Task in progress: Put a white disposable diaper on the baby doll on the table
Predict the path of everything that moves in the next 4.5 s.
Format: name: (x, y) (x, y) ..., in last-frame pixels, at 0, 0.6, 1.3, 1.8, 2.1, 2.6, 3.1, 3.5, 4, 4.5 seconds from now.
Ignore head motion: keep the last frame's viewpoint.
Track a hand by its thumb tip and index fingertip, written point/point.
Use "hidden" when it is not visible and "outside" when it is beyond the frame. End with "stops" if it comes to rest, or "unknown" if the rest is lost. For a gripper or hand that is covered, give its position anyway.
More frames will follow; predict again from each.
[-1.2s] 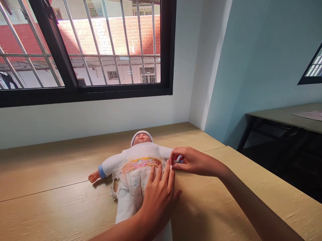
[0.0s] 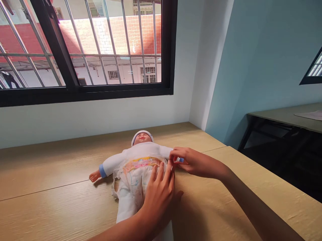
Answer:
left hand: (180, 190)/(175, 168) (179, 189)/(174, 166) (180, 190)/(174, 167) (180, 190)/(175, 167) (180, 189)/(174, 167) (180, 190)/(174, 168) (180, 190)/(174, 167) (180, 191)/(174, 169) (181, 192)/(175, 170) (172, 171)/(170, 169)
right hand: (176, 165)/(176, 168) (176, 169)/(178, 169) (175, 171)/(179, 172) (176, 168)/(179, 171) (175, 168)/(178, 169) (176, 173)/(175, 170) (175, 170)/(172, 169) (175, 169)/(172, 170) (175, 169)/(177, 171) (177, 165)/(176, 168)

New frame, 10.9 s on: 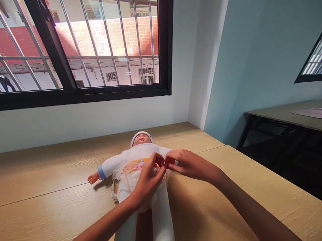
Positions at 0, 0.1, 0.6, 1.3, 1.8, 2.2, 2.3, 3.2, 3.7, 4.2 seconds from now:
right hand: (168, 167)/(170, 170) (168, 166)/(170, 169) (171, 167)/(172, 170) (172, 167)/(174, 171) (168, 164)/(167, 165) (173, 161)/(169, 163) (174, 160)/(170, 161) (171, 166)/(173, 171) stops

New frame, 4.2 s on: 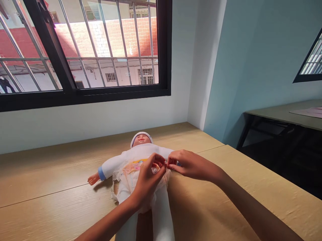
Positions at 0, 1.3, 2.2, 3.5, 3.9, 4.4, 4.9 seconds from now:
right hand: (170, 167)/(174, 171) (172, 165)/(177, 168) (172, 165)/(173, 170) (172, 164)/(173, 167) (174, 160)/(176, 164) (172, 162)/(175, 166) (172, 163)/(177, 167)

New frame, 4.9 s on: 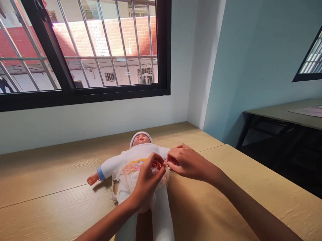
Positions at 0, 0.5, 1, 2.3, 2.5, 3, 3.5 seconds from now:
left hand: (166, 165)/(164, 166) (165, 165)/(164, 166) (165, 165)/(164, 167) (173, 185)/(172, 186) (173, 186)/(172, 187) (171, 186)/(172, 190) (173, 187)/(173, 191)
right hand: (171, 163)/(177, 166) (172, 162)/(173, 166) (170, 163)/(172, 166) (160, 159)/(161, 161) (160, 159)/(162, 161) (155, 162)/(157, 164) (155, 159)/(155, 162)

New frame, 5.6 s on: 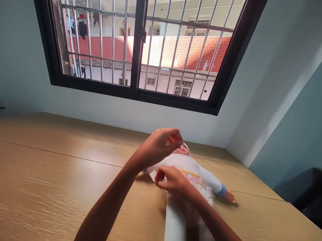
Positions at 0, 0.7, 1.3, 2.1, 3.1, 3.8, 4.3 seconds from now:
white disposable diaper: (191, 189) (198, 198) (209, 201) (212, 204) (211, 203) (212, 203) (211, 199)
baby doll in white outfit: (185, 175) (185, 175) (197, 183) (200, 184) (203, 184) (206, 183) (206, 183)
left hand: (181, 142)/(181, 148) (181, 176)/(183, 169) (196, 185)/(189, 178) (202, 188)/(193, 187) (204, 187)/(198, 182) (203, 187)/(200, 182) (206, 186)/(204, 189)
right hand: (159, 186)/(158, 185) (181, 170)/(179, 164) unknown

